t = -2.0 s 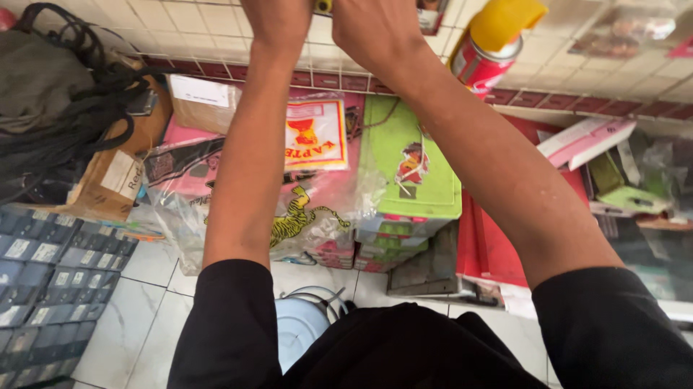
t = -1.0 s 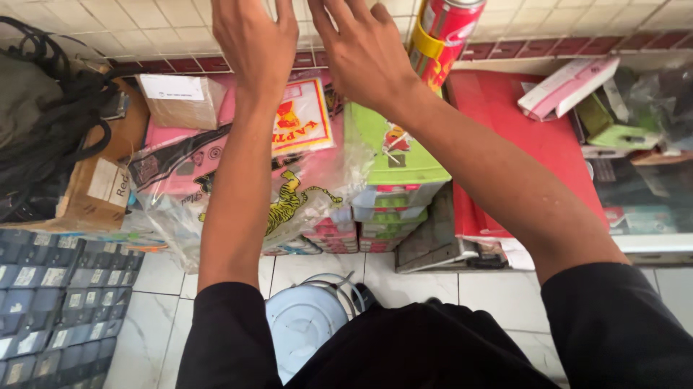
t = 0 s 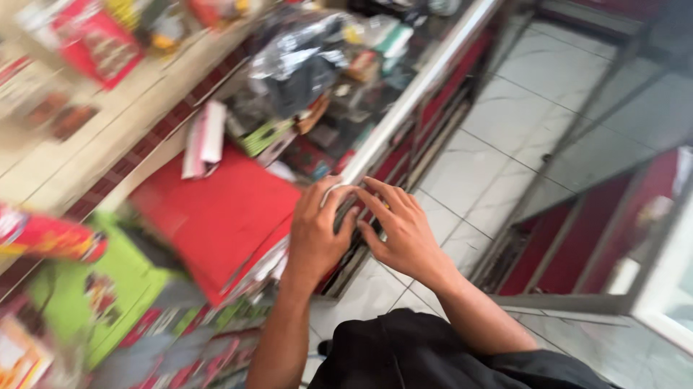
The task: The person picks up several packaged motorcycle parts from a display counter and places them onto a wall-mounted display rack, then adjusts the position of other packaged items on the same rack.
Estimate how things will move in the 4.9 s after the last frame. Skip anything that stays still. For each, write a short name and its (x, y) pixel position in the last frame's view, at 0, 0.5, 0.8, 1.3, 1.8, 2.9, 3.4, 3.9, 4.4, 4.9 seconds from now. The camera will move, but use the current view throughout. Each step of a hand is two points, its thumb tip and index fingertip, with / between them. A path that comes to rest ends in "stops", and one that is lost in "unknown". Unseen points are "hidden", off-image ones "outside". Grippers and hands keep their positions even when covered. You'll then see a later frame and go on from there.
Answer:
left hand: (353, 208)/(347, 185) (519, 140)/(518, 121) (571, 105)/(575, 87) (598, 27)/(604, 11) outside outside outside outside outside outside
right hand: (362, 225)/(357, 189) (533, 145)/(543, 120) (580, 111)/(593, 90) (613, 35)/(630, 17) outside outside outside outside outside outside

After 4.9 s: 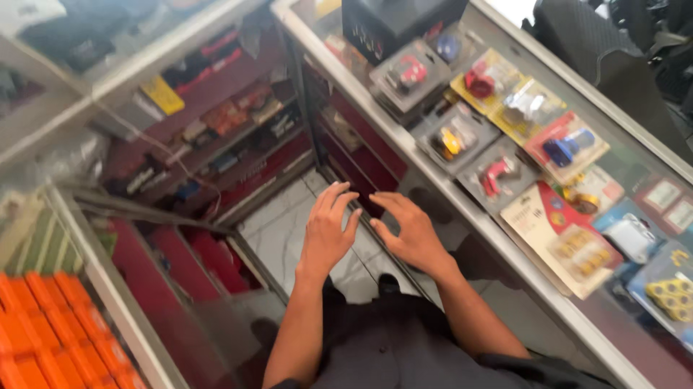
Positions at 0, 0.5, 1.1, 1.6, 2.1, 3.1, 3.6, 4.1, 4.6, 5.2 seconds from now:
grey blister pack with blue part: (450, 46) (450, 46) (450, 46) (450, 46) (450, 46) (452, 35) (459, 35) (460, 37) (473, 36) (498, 13)
left hand: (359, 210)/(356, 192) (355, 174)/(355, 157) (348, 135)/(353, 122) (367, 76)/(373, 58) (415, 71)/(428, 45) (424, 83)/(439, 55) (427, 86)/(438, 62) (423, 86)/(436, 60) (424, 91)/(437, 67) (419, 70)/(424, 37)
right hand: (374, 220)/(373, 194) (358, 195)/(363, 170) (350, 166)/(357, 139) (426, 102)/(431, 77) (448, 33)/outside (446, 55)/(476, 24) (452, 33)/(484, 20) (471, 25)/(481, 19) (501, 13)/(498, 11) outside

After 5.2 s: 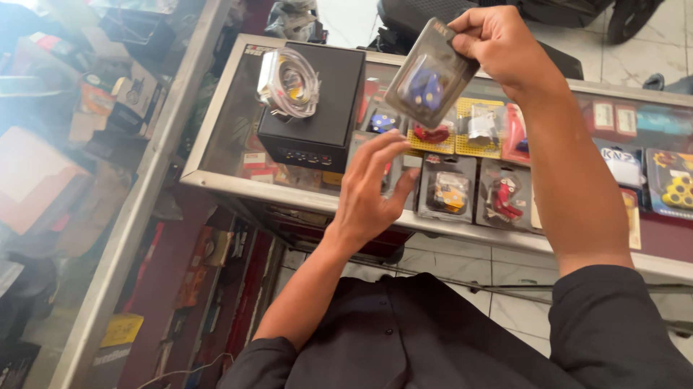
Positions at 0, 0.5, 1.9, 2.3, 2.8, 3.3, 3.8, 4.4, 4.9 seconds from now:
grey blister pack with blue part: (431, 76) (523, 195) outside outside outside outside outside outside outside
left hand: (414, 170)/(404, 141) (461, 230)/(441, 199) outside outside outside outside outside outside outside
right hand: (451, 43)/(443, 37) (552, 160)/(544, 146) outside outside outside outside outside outside outside

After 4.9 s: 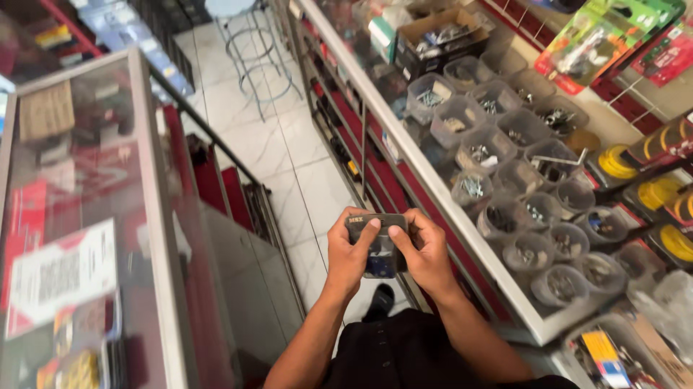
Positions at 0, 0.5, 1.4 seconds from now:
grey blister pack with blue part: (378, 244) (410, 170) outside
left hand: (375, 220)/(373, 222) (412, 148)/(407, 150) outside
right hand: (391, 228)/(395, 233) (420, 153)/(422, 155) outside

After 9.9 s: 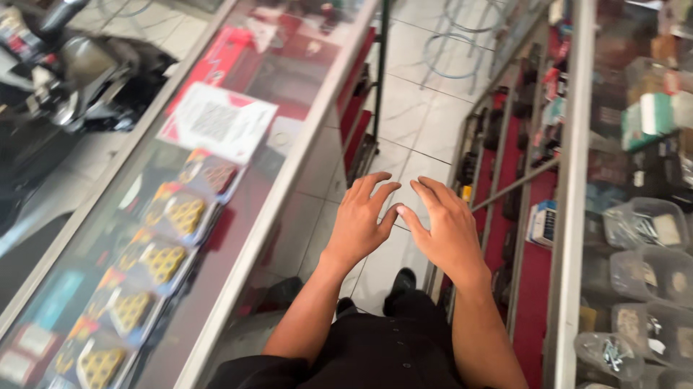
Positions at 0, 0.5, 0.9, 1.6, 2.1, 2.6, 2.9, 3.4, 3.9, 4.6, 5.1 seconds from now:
left hand: (396, 207)/(398, 185) (333, 282)/(323, 260) (306, 340)/(288, 323) outside outside outside outside outside outside outside outside
right hand: (401, 208)/(415, 182) (336, 277)/(338, 241) (300, 334)/(284, 300) outside outside outside outside outside outside outside outside

